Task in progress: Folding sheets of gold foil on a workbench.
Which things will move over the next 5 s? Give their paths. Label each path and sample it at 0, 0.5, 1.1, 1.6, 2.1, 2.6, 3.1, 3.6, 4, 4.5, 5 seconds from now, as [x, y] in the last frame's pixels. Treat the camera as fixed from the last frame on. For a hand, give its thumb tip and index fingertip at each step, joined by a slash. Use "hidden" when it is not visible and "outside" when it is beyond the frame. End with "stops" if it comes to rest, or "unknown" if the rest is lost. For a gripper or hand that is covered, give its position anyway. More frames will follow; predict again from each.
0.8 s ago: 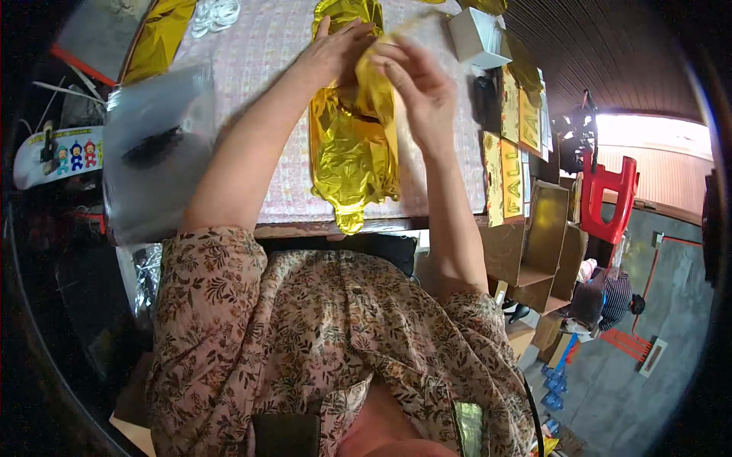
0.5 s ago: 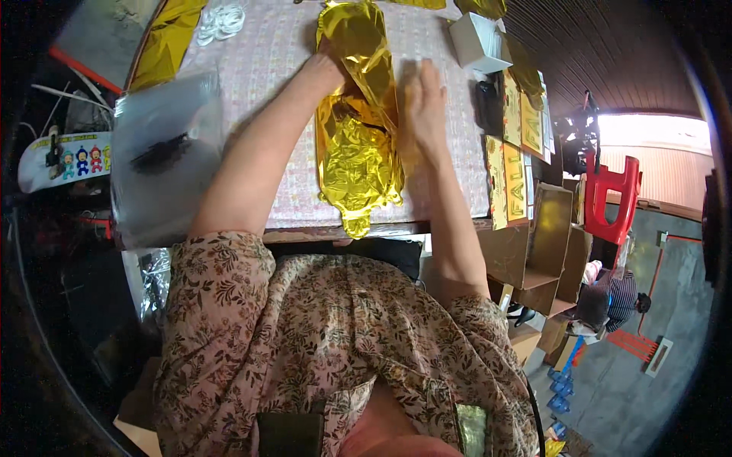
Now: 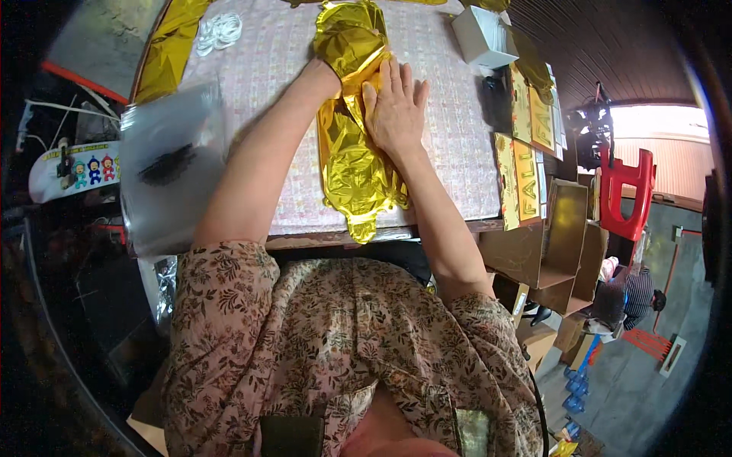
left hand: [368, 60]/[382, 40] [343, 18]/[347, 2] [388, 52]/[379, 42] [389, 51]/[383, 29] [386, 56]/[379, 21] [385, 52]/[379, 18] [327, 97]/[330, 63] [326, 137]/[327, 86] [318, 157]/[332, 84] [300, 132]/[314, 92] [320, 124]/[325, 104]
right hand: [366, 88]/[388, 60] [361, 87]/[385, 61] [359, 88]/[383, 63] [338, 103]/[351, 68] [329, 139]/[329, 100] [333, 106]/[359, 70] [335, 100]/[359, 67] [337, 98]/[356, 63] [336, 99]/[352, 65] [334, 97]/[355, 62] [367, 83]/[367, 60]

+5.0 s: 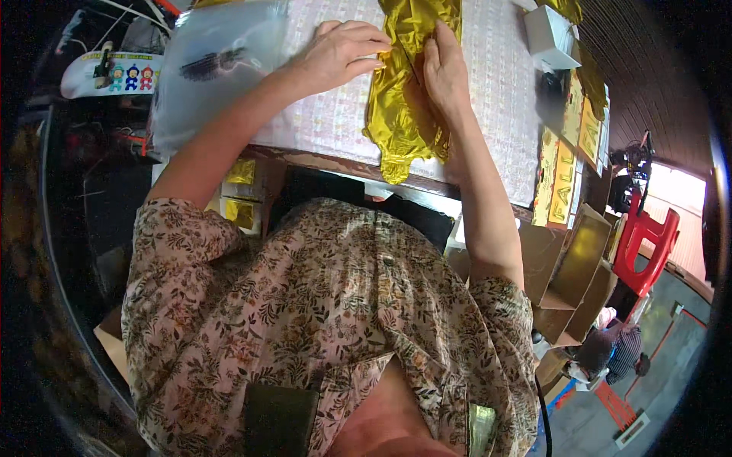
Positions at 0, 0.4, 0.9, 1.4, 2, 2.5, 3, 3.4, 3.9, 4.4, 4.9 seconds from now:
gold foil balloon sheet: [413, 59] [414, 62] [413, 64] [410, 65] [410, 63] [398, 63] [411, 68] [414, 73] [418, 71] [408, 68] [404, 70]
left hand: [375, 64]/[386, 48] [378, 80]/[387, 52] outside outside outside outside [453, 31]/[464, 10] [454, 33]/[469, 9] [444, 32]/[459, 25] [449, 33]/[464, 9] [446, 33]/[461, 11]
right hand: [431, 40]/[436, 20] [406, 46]/[419, 22] [402, 53]/[416, 28] [400, 54]/[420, 25] [403, 53]/[434, 24] [395, 52]/[413, 22] [394, 52]/[411, 26] [378, 79]/[387, 42] [553, 298]/[569, 273] [595, 384]/[587, 371] [500, 64]/[504, 35]

